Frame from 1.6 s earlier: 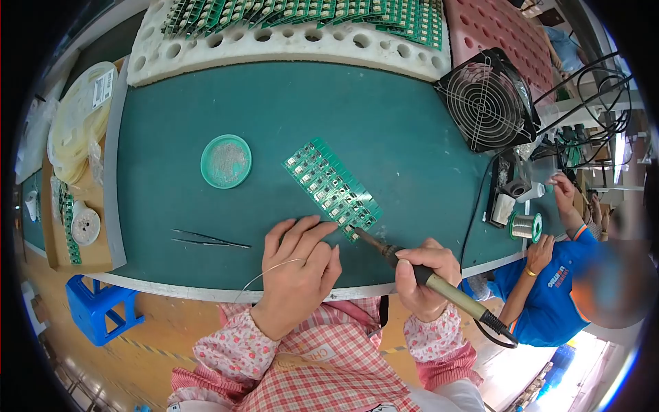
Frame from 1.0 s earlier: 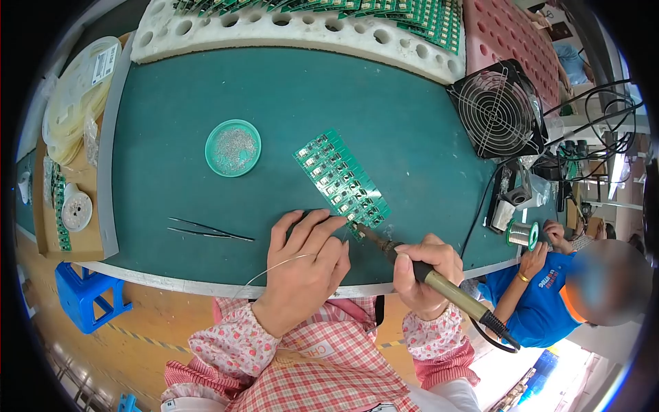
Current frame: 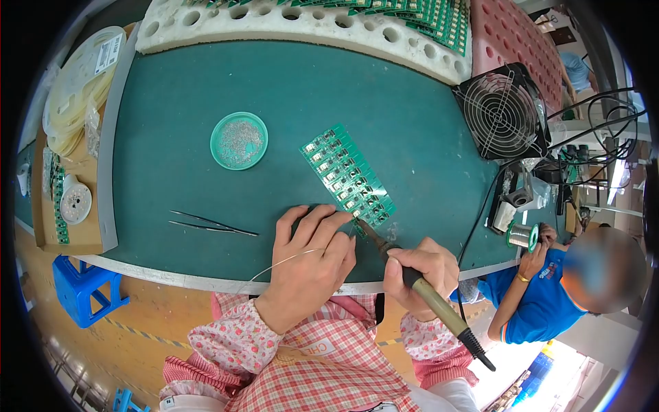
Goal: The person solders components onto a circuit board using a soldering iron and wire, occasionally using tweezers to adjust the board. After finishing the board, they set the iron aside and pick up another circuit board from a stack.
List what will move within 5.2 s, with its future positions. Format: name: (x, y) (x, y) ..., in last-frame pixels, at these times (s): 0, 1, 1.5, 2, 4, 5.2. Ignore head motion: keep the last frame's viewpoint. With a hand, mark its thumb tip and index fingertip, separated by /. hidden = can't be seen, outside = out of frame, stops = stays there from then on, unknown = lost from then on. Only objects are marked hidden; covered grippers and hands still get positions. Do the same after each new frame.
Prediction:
soldering iron: (420, 286) (422, 286) (426, 292) (432, 288) (427, 274) (434, 252)
length of solder wire: (289, 256) (289, 257) (290, 256) (286, 256) (281, 247) (274, 233)
left hand: (344, 243)/(338, 248) (343, 243)/(337, 248) (345, 243)/(337, 249) (344, 241)/(335, 248) (340, 232)/(331, 239) (335, 219)/(330, 224)
right hand: (381, 253)/(396, 251) (386, 259)/(401, 255) (392, 265)/(406, 261) (399, 263)/(414, 258) (388, 248)/(403, 244) (392, 231)/(407, 227)

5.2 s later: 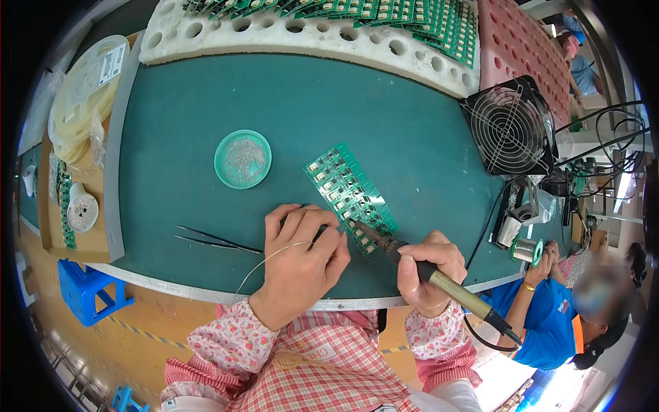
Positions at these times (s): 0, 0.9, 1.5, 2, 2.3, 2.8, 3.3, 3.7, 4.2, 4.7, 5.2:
soldering iron: (432, 276) (416, 285) (421, 288) (420, 288) (444, 278) (426, 267) (421, 264) (416, 267) (428, 272) (414, 279) (508, 313)
length of solder wire: (276, 251) (276, 252) (275, 253) (274, 254) (265, 253) (270, 249) (269, 251) (269, 250) (268, 252) (289, 281) (287, 292)
left hand: (337, 239)/(331, 244) (337, 238)/(329, 245) (337, 239)/(328, 247) (338, 240)/(329, 248) (333, 235)/(324, 242) (332, 230)/(324, 235) (333, 230)/(325, 235) (332, 230)/(325, 235) (332, 230)/(324, 235) (355, 276)/(347, 275) (358, 295)/(346, 300)
right hand: (392, 253)/(407, 251) (378, 259)/(394, 254) (386, 261)/(400, 257) (384, 265)/(401, 259) (403, 256)/(420, 251) (385, 244)/(397, 240) (377, 240)/(390, 237) (373, 242)/(388, 237) (384, 247)/(401, 243) (386, 269)/(390, 259) (502, 285)/(513, 281)

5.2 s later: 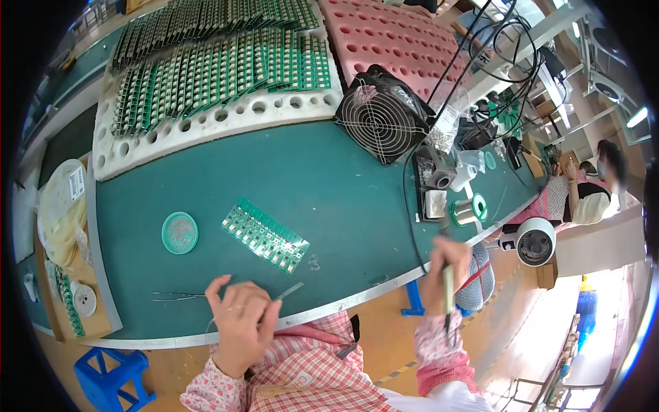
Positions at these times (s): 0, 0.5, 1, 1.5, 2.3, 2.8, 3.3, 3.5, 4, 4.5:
soldering iron: (447, 273) (431, 249) (345, 245) (313, 259) (300, 256) (292, 269) (301, 270) (301, 267) (314, 247) (310, 248)
length of solder wire: (223, 311) (196, 294) (202, 288) (203, 291) (207, 291) stops
left hand: (280, 302)/(270, 308) (243, 271)/(240, 278) (246, 269)/(241, 277) (246, 267)/(238, 275) (249, 267)/(240, 271) unknown
right hand: (429, 252)/(432, 243) (408, 232)/(416, 224) (314, 239)/(323, 234) (280, 255)/(289, 248) (270, 253)/(278, 246) (267, 262)/(270, 256) (274, 265)/(281, 256) (275, 260)/(282, 253) (286, 245)/(297, 237) (284, 245)/(294, 237)

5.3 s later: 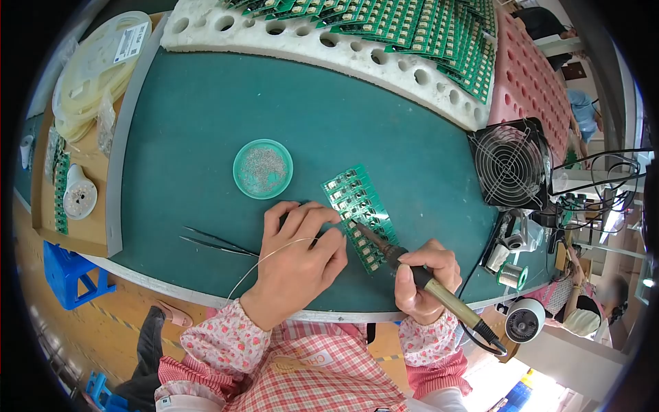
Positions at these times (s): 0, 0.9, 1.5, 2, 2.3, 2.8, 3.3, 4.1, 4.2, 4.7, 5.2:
soldering iron: (427, 281) (415, 285) (418, 290) (414, 285) (411, 290) (434, 280) (431, 271) (518, 320) (524, 314) (510, 308) (461, 306)
length of solder wire: (270, 253) (271, 254) (272, 254) (272, 255) (273, 254) (272, 253) (279, 241) (292, 220) (285, 230) (297, 265) (298, 264)
green circuit board panel: (361, 217) (361, 217) (361, 217) (361, 217) (361, 217) (361, 217) (361, 217) (367, 220) (367, 225) (388, 249) (382, 245)
right hand: (391, 262)/(406, 257) (378, 262)/(393, 259) (385, 268)/(400, 261) (380, 266)/(396, 258) (375, 265)/(391, 261) (398, 259)/(413, 255) (396, 252)/(410, 248) (521, 311)/(521, 310) (528, 296)/(533, 292) (506, 292)/(514, 284) (435, 286)/(450, 282)

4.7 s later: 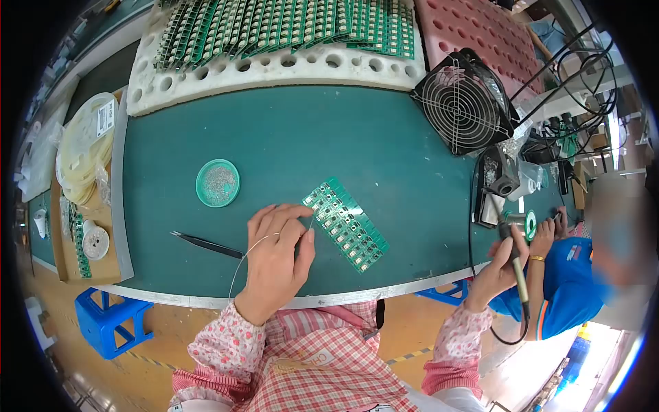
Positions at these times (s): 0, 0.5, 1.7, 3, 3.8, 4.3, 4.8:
soldering iron: (514, 257) (427, 262) (389, 250) (408, 251) (386, 241) (378, 245) (383, 254)
right hand: (503, 240)/(510, 230) (391, 247)/(406, 238) (350, 236)/(365, 229) (370, 235)/(388, 230) (345, 229)/(359, 222) (340, 232)/(352, 223) (345, 238)/(358, 231)

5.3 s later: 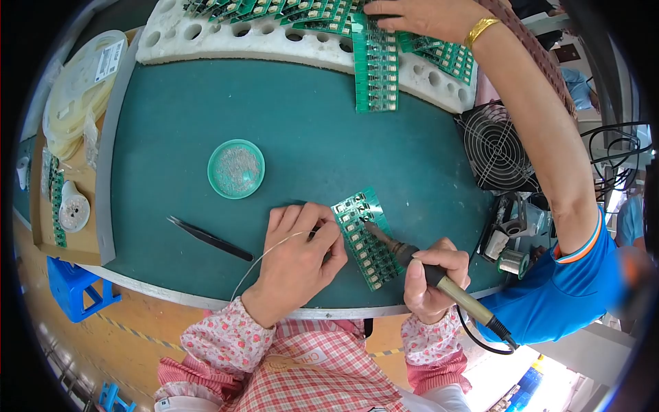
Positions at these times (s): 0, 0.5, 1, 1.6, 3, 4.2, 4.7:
soldering iron: (441, 281) (431, 270) (422, 264) (414, 270) (410, 303) (439, 248) (437, 248)
length of solder wire: (270, 249) (269, 245) (267, 249) (270, 247) (333, 306) (262, 239) (264, 239)
left hand: (333, 240)/(326, 245) (331, 235)/(326, 240) (332, 235)/(328, 230) (333, 235)/(330, 229) (368, 309)/(372, 309) (331, 230)/(321, 245) (333, 229)/(324, 242)
right hand: (403, 257)/(421, 255) (390, 248)/(408, 244) (381, 246)/(400, 240) (372, 245)/(389, 242) (381, 300)/(397, 292) (413, 232)/(415, 229) (410, 230)/(412, 228)

